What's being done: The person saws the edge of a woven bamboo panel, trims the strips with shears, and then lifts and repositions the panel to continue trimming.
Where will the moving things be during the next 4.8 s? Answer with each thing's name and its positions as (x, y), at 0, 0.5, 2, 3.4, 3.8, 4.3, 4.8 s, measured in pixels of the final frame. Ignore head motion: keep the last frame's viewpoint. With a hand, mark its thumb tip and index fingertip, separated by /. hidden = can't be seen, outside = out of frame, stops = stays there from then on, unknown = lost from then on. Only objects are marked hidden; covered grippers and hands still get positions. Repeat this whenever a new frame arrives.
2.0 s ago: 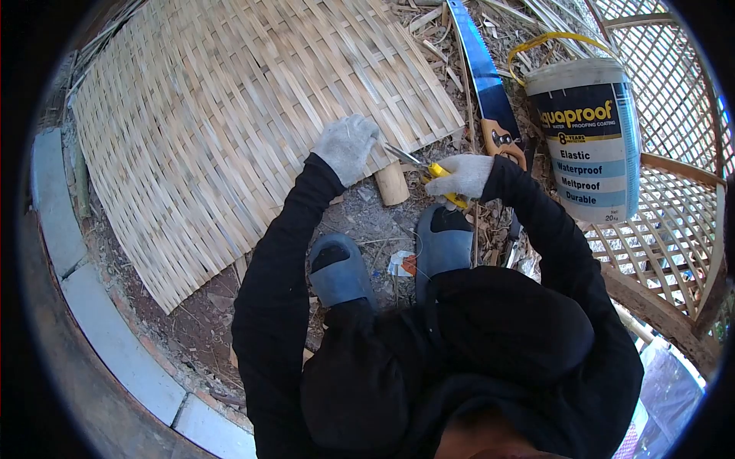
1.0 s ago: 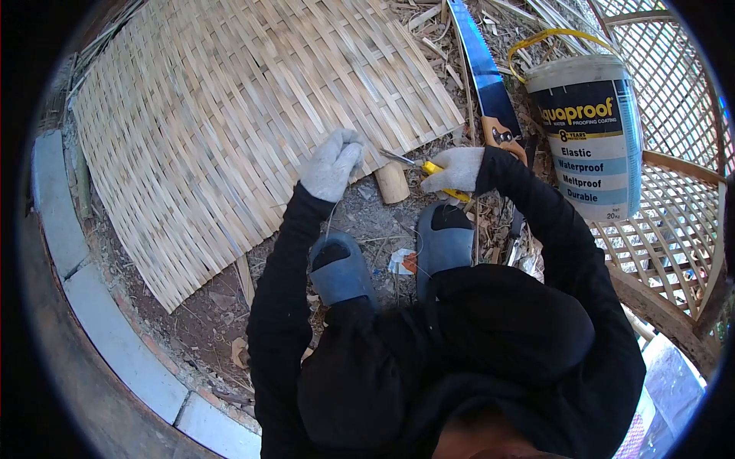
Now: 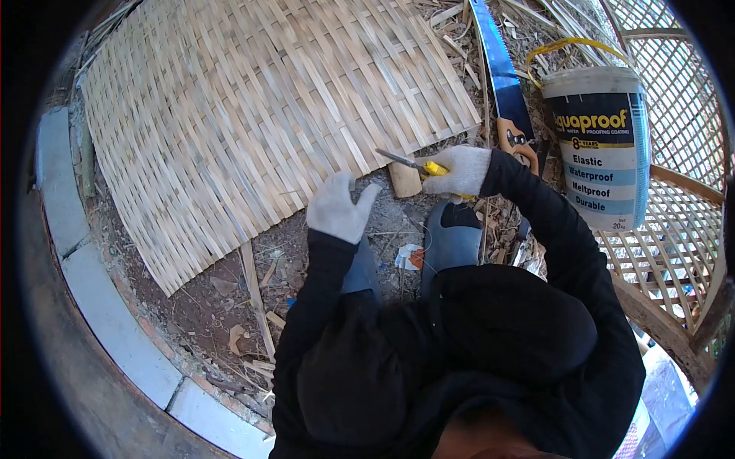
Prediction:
yellow-handled shears: (427, 168) (425, 168) (407, 137) (423, 141) (429, 143) (440, 139) (438, 141)
left hand: (377, 189)/(353, 190) (355, 166)/(350, 168) (317, 127)/(319, 136) (295, 195)/(292, 189) (354, 240)/(355, 231) (370, 181)/(359, 164) (369, 175)/(360, 170)
right hand: (426, 187)/(437, 183) (423, 188)/(434, 183) (421, 153)/(425, 127) (425, 163)/(436, 138) (426, 166)/(439, 143) (439, 163)/(447, 137) (436, 165)/(446, 138)

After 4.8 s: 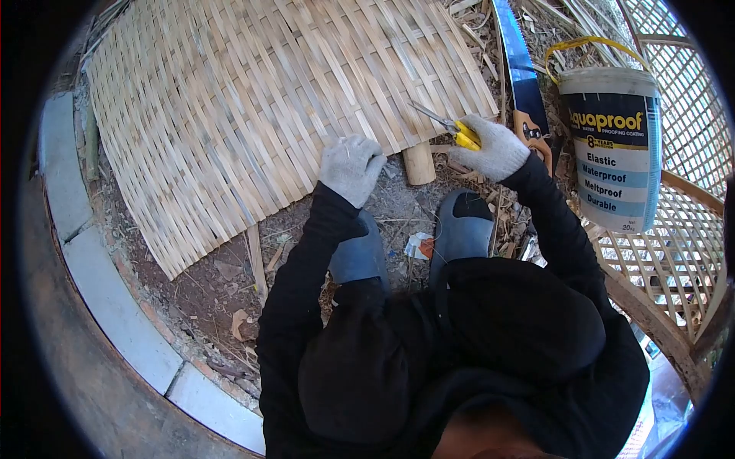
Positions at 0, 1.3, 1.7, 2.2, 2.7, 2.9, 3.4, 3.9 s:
yellow-handled shears: (456, 130) (471, 133) (477, 135) (472, 140) stops
left hand: (384, 160)/(375, 155) (401, 140)/(405, 131) (412, 138)/(413, 129) (405, 117)/(404, 110) (387, 95)/(385, 94) (397, 114)/(396, 110) (409, 146)/(404, 134) (405, 140)/(402, 133)
right hand: (453, 153)/(463, 127) (465, 156)/(476, 133) (471, 156)/(482, 138) (466, 160)/(478, 145) (465, 157)/(474, 137) (463, 157)/(472, 135) (462, 160)/(473, 142) (465, 162)/(476, 144)

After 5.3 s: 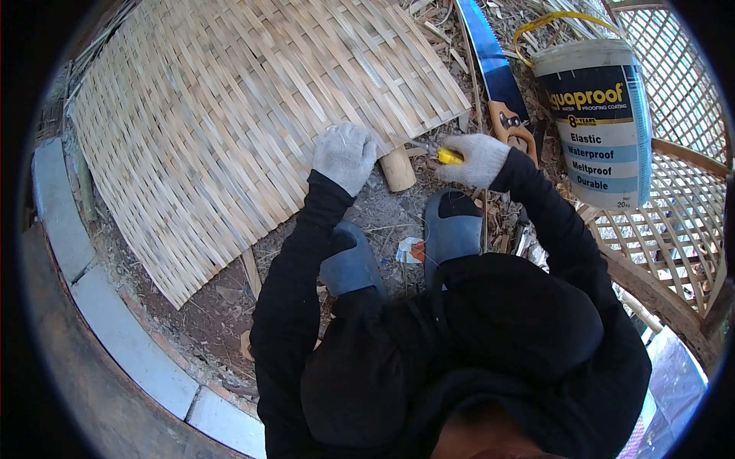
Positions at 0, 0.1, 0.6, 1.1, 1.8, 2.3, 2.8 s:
yellow-handled shears: (439, 154) (438, 160) (429, 145) (429, 143) (428, 141) (432, 144) (422, 142)
left hand: (370, 143)/(365, 141) (368, 141)/(362, 139) (360, 144)/(355, 140) (381, 146)/(371, 131) (382, 149)/(370, 129) stops
right hand: (439, 174)/(452, 158) (439, 178)/(456, 169) (432, 168)/(453, 170) (430, 163)/(453, 171) (427, 157)/(442, 168) (431, 159)/(443, 170) (420, 156)/(432, 165)

